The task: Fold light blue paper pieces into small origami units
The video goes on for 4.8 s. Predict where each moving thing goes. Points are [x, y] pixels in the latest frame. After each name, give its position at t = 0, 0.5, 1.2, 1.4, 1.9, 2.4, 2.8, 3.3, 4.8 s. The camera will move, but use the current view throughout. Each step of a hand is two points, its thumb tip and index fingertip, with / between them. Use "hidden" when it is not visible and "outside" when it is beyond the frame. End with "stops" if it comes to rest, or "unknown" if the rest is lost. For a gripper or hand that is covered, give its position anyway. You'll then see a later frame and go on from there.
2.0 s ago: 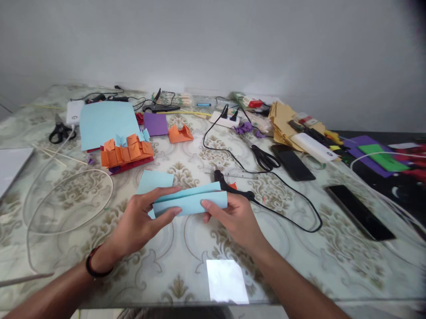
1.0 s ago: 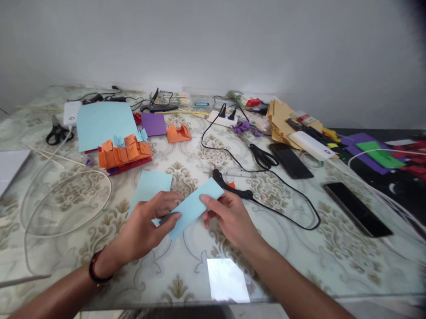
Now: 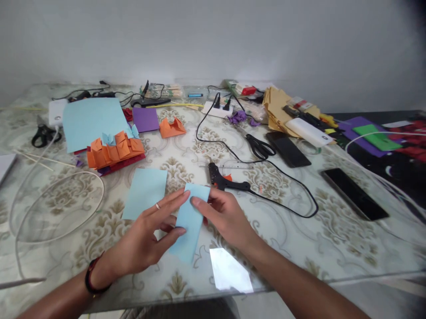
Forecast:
light blue folded paper piece: [190, 222] [191, 224] [185, 208] [185, 209] [178, 196] [175, 191] [176, 192] [183, 202] [191, 214]
left hand: [180, 229]/[188, 193] [180, 231]/[188, 195] [179, 222]/[180, 182] [180, 220]/[179, 180] [174, 211]/[170, 170] [172, 209]/[165, 166] [172, 211]/[166, 167] [178, 220]/[175, 173] [180, 230]/[183, 186]
right hand: [190, 199]/[192, 206] [189, 202]/[192, 206] [181, 212]/[185, 214] [180, 212]/[185, 216] [177, 218]/[187, 220] [176, 218]/[183, 223] [178, 217]/[184, 224] [181, 211]/[189, 216] [200, 189]/[205, 199]

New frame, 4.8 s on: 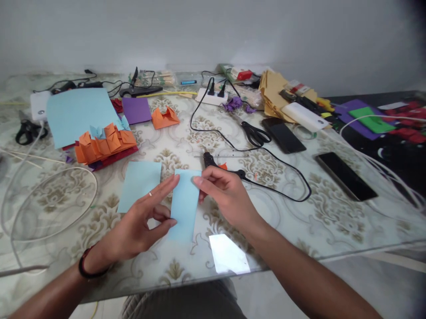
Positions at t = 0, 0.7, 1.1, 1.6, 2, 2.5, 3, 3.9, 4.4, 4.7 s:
light blue folded paper piece: [184, 205] [184, 206] [177, 224] [177, 225] [178, 227] [175, 227] [176, 221] [174, 205] [174, 199] [176, 197]
left hand: [174, 221]/[176, 177] [175, 221]/[178, 179] [173, 202]/[165, 222] [172, 203]/[159, 221] [172, 203]/[161, 224] [171, 204]/[159, 223] [172, 202]/[166, 219] [170, 198]/[168, 214] [170, 200]/[165, 216] [173, 203]/[167, 218]
right hand: [191, 179]/[198, 188] [191, 181]/[201, 190] [178, 196]/[191, 202] [177, 197]/[189, 201] [179, 197]/[190, 203] [182, 191]/[189, 202] [179, 190]/[188, 203] [175, 197]/[188, 208] stops

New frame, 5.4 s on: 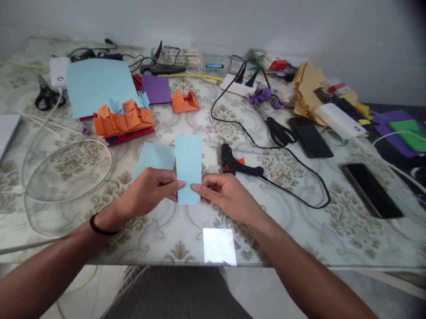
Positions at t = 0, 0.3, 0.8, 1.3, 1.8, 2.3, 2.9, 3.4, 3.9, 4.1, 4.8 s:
light blue folded paper piece: [189, 169] [189, 169] [188, 163] [186, 160] [192, 169] [190, 178] [189, 193] [188, 210] [190, 215] [196, 222] [185, 204]
left hand: [186, 183]/[176, 198] [185, 183]/[176, 198] [186, 183]/[174, 195] [185, 180]/[175, 190] [186, 184]/[177, 198] [187, 181]/[177, 198] [186, 182]/[177, 198] [186, 183]/[171, 195] [188, 185]/[179, 197] [189, 190]/[183, 203] [177, 173]/[173, 182]
right hand: [189, 186]/[204, 198] [189, 186]/[206, 199] [190, 185]/[208, 199] [189, 187]/[202, 201] [191, 181]/[199, 188] [192, 181]/[200, 188] [192, 181]/[199, 188] [191, 185]/[199, 192] [190, 184]/[196, 196] [190, 188]/[196, 200] [187, 196]/[195, 205]

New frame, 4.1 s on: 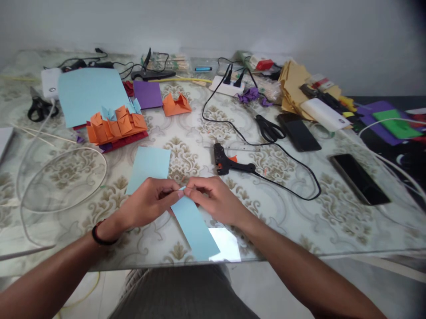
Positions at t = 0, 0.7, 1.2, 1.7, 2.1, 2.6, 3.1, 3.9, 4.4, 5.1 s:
light blue folded paper piece: [192, 222] [180, 205] [169, 182] [183, 200] [179, 198] [161, 176] [182, 183] [186, 185] [183, 194] [185, 181]
left hand: [184, 191]/[178, 205] [170, 176]/[168, 185] [149, 154]/[147, 163] [179, 186]/[178, 188] [175, 184]/[175, 187] [146, 160]/[144, 160] [169, 175]/[168, 178] [161, 183]/[163, 184] [177, 191]/[177, 192] [152, 176]/[153, 177]
right hand: [185, 189]/[191, 200] [182, 197]/[190, 205] [198, 175]/[196, 176] [187, 193]/[188, 195] [190, 194]/[191, 195] [207, 181]/[208, 180] [197, 180]/[197, 185] [206, 182]/[206, 185] [193, 192]/[192, 195] [209, 174]/[210, 177]

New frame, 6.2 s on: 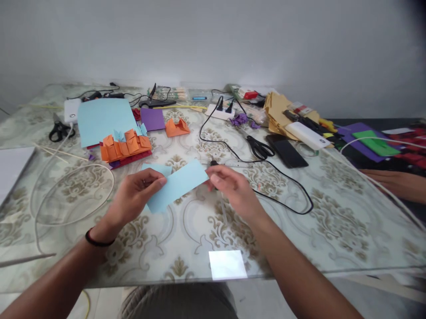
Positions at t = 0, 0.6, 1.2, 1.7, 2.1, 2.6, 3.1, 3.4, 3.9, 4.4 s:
light blue folded paper piece: [176, 185] [183, 196] [181, 200] [176, 196] [179, 210] [177, 199] [179, 193] [182, 194] [189, 204] [190, 202]
left hand: [167, 179]/[165, 186] [188, 209]/[190, 183] [177, 192]/[180, 187] [175, 193]/[171, 188] [179, 202]/[171, 212] [176, 194]/[176, 191] [166, 185]/[172, 191] [181, 198]/[179, 194] [183, 203]/[165, 213] [183, 201]/[169, 212]
right hand: [210, 177]/[207, 178] [186, 195]/[195, 200] [192, 189]/[200, 192] [196, 189]/[198, 163] [193, 191]/[193, 181] [193, 204]/[179, 200] [194, 193]/[198, 207] [192, 193]/[202, 208] [189, 194]/[196, 193] [189, 191]/[194, 196]

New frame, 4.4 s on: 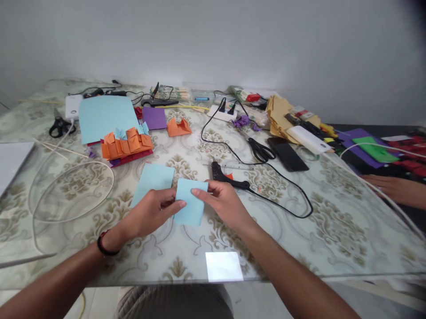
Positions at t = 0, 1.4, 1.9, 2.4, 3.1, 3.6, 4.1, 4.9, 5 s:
left hand: [184, 201]/[169, 212] [182, 199]/[171, 216] [183, 203]/[173, 217] [183, 202]/[175, 214] [182, 203]/[171, 214] [183, 203]/[173, 215] [183, 203]/[176, 216] [180, 196]/[171, 209] [179, 194]/[170, 207]

